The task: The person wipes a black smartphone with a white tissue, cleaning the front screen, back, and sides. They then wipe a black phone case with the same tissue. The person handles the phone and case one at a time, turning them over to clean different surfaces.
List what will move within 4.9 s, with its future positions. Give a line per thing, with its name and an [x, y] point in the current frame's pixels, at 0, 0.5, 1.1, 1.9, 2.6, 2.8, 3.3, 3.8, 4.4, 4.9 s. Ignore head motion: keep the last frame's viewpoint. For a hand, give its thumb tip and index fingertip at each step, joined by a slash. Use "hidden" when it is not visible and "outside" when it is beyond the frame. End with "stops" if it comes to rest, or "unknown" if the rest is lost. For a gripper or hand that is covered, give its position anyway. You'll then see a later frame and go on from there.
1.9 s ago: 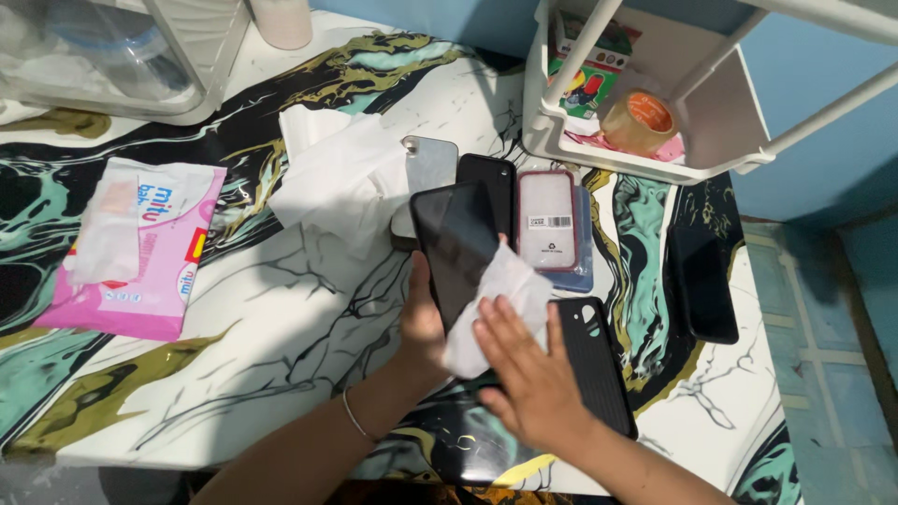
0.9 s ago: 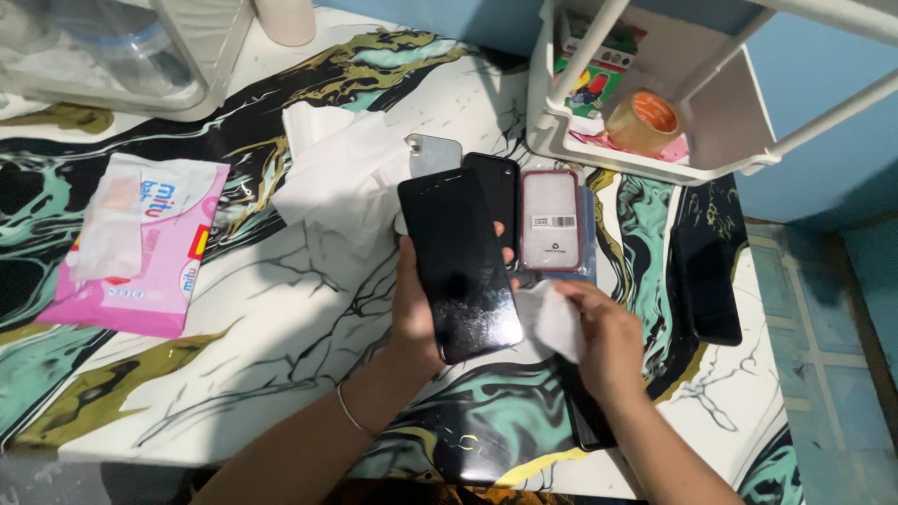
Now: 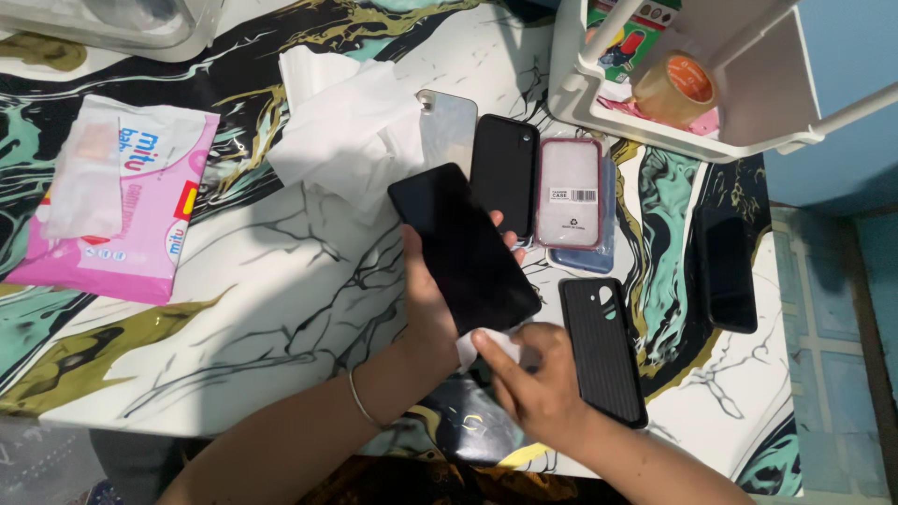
black smartphone: [464, 251] [455, 248] [467, 254] [521, 282] [512, 277] [517, 278] [527, 283] [528, 288] [512, 286] [496, 267]
small white wet wipe: [487, 348] [502, 313] [501, 320] [592, 308] [618, 269] [581, 298] [582, 312] [610, 289] [539, 279] [585, 291]
left hand: [398, 226]/[483, 206] [389, 222]/[473, 204] [397, 229]/[481, 209] [483, 239]/[557, 263] [467, 237]/[544, 249] [469, 227]/[557, 244] [484, 239]/[567, 263] [489, 238]/[572, 270] [479, 245]/[548, 264] [434, 218]/[539, 239]
right hand: [503, 358]/[487, 332] [519, 342]/[513, 300] [518, 342]/[502, 308] [602, 320]/[613, 292] [672, 269]/[649, 258] [585, 321]/[592, 314] [579, 325]/[576, 309] [617, 296]/[610, 289] [524, 357]/[529, 298] [610, 304]/[595, 298]

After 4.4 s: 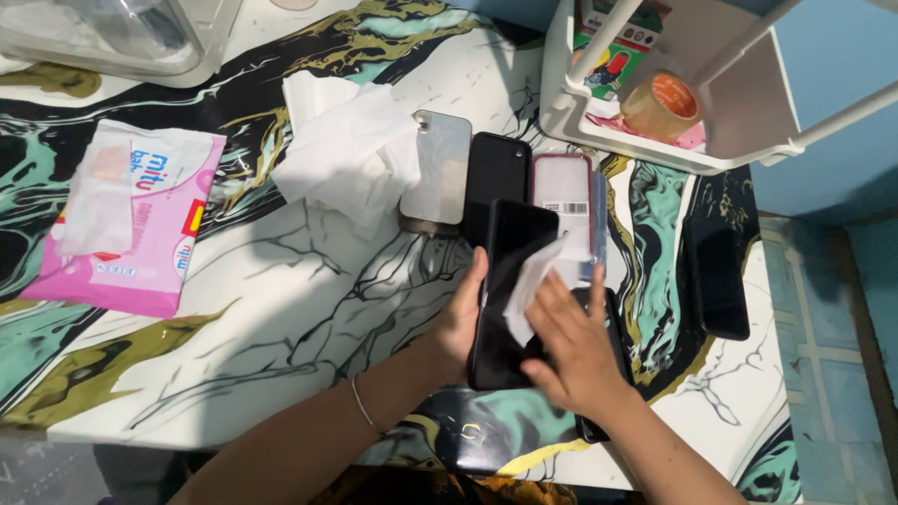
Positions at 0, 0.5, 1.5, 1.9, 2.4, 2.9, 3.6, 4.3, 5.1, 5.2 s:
black smartphone: [508, 295] [491, 276] [511, 292] [510, 343] [502, 352] [539, 339] [523, 319] [472, 266] [476, 334] [485, 323]
small white wet wipe: [533, 288] [579, 299] [532, 288] [545, 282] [541, 277] [563, 295] [563, 261] [498, 302] [523, 252] [495, 308]
left hand: [475, 256]/[542, 272] [431, 230]/[532, 248] [467, 248]/[541, 268] [499, 287]/[549, 303] [487, 288]/[520, 299] [555, 384]/[560, 302] [530, 321]/[541, 272] [438, 225]/[473, 216] [471, 272]/[528, 302] [488, 259]/[548, 303]
right hand: [521, 364]/[524, 306] [603, 310]/[589, 305] [557, 351]/[532, 317] [521, 378]/[536, 292] [501, 394]/[524, 292] [559, 348]/[593, 277] [569, 338]/[587, 282] [546, 414]/[514, 346] [514, 384]/[522, 300] [500, 426]/[494, 339]

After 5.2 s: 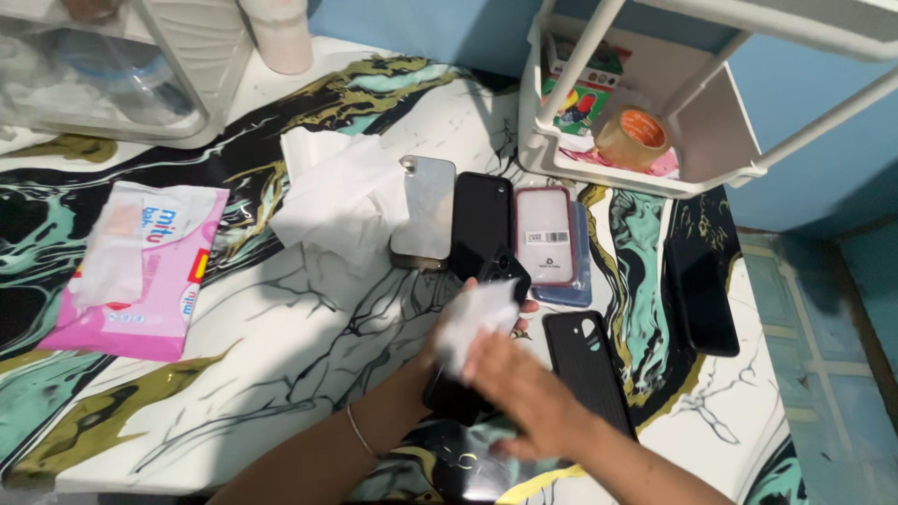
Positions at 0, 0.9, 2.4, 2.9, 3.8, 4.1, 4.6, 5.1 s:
black smartphone: [474, 341] [485, 363] [498, 377] [499, 386] [502, 396] [503, 397] [498, 385] [497, 338]
small white wet wipe: [477, 323] [517, 287] [539, 303] [539, 314] [528, 301] [535, 301] [533, 312] [507, 333]
left hand: [473, 280]/[532, 318] [497, 341]/[508, 307] [490, 331]/[514, 323] [491, 333]/[522, 333] [500, 337]/[531, 345] [504, 342]/[529, 357] [480, 331]/[524, 335] [460, 290]/[511, 288]
right hand: [488, 434]/[477, 351] [497, 370]/[514, 310] [514, 356]/[536, 310] [514, 360]/[537, 321] [520, 364]/[544, 306] [519, 366]/[537, 314] [521, 366]/[532, 318] [515, 386]/[498, 350]

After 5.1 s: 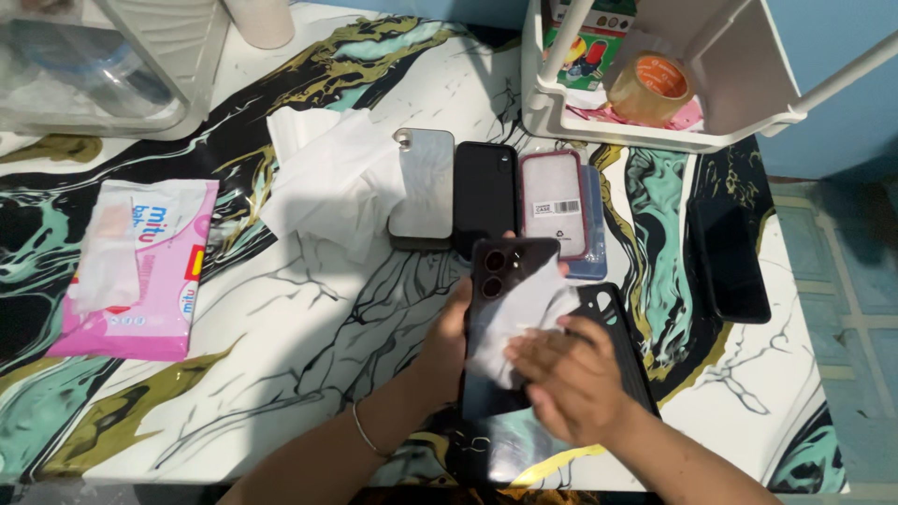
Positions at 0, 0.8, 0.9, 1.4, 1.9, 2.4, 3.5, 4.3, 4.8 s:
black smartphone: [508, 327] [514, 332] [511, 347] [453, 280] [494, 318] [489, 309] [520, 325] [482, 320] [504, 308]
small white wet wipe: [519, 323] [539, 304] [550, 282] [507, 316] [519, 323] [510, 294] [544, 317] [477, 330] [516, 310]
left hand: [465, 277]/[522, 271] [473, 277]/[543, 289] [486, 293]/[540, 296] [388, 228]/[471, 207] [456, 247]/[525, 273] [448, 247]/[515, 257] [475, 254]/[526, 263] [488, 271]/[504, 285] [470, 257]/[528, 285]
right hand: [529, 379]/[509, 341] [543, 364]/[533, 320] [515, 374]/[514, 319] [527, 365]/[504, 328] [552, 373]/[522, 321] [556, 378]/[532, 304] [563, 375]/[558, 318] [466, 406]/[473, 339] [471, 399]/[509, 323]

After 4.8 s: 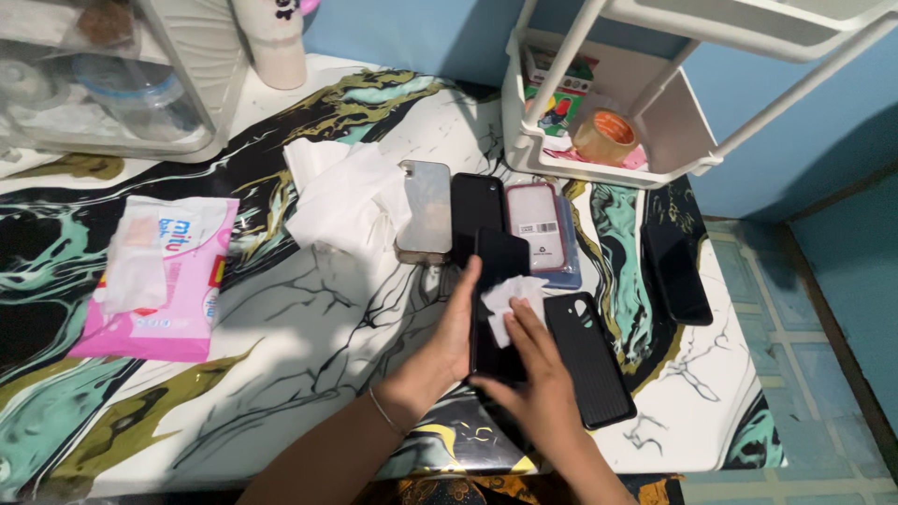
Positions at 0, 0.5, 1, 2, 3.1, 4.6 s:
black smartphone: [498, 309] [429, 235] [478, 303] [474, 293] hidden [456, 343]
small white wet wipe: [512, 304] [509, 326] [510, 328] [513, 334] hidden hidden
large white dry tissue: hidden hidden [342, 201] [520, 246] [488, 272] [463, 237]
pile of white tissues: [347, 199] [347, 199] [347, 199] [347, 199] [317, 190] [294, 178]
left hand: [468, 265]/[518, 289] [375, 212]/[441, 206] [448, 246]/[490, 252] [445, 247]/[498, 244] [466, 255]/[489, 256] [449, 259]/[493, 249]
right hand: [476, 384]/[507, 315] [537, 316]/[539, 297] [361, 206]/[343, 185] [525, 324]/[528, 313] [284, 221]/[317, 185] [454, 299]/[479, 229]

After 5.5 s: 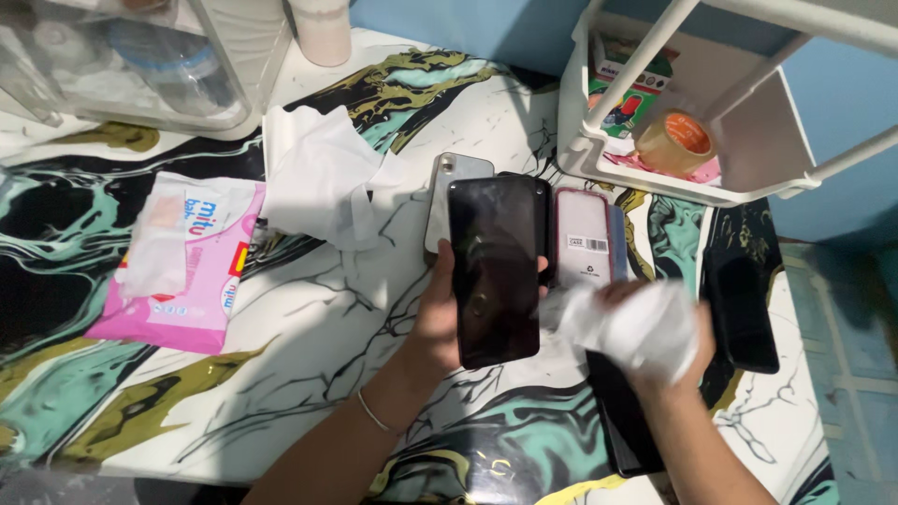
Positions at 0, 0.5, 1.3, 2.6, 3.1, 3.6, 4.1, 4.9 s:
black smartphone: [495, 271] [510, 283] [543, 320] [539, 344] [515, 300] [525, 318] [531, 345] [533, 338]
large white dry tissue: [631, 325] [663, 310] [526, 308] [594, 252] [509, 344] [516, 346] [538, 318] [564, 284]
left hand: [436, 239]/[525, 245] [464, 245]/[540, 260] [511, 286]/[562, 307] [504, 310]/[559, 289] [485, 275]/[531, 283] [487, 281]/[558, 299] [523, 327]/[539, 310] [512, 297]/[539, 298]
right hand: [637, 308]/[607, 288] [676, 306]/[643, 272] [551, 337]/[541, 308] [591, 319]/[601, 277] [504, 395]/[499, 366] [526, 371]/[532, 353] [530, 362]/[545, 334] [577, 323]/[582, 294]

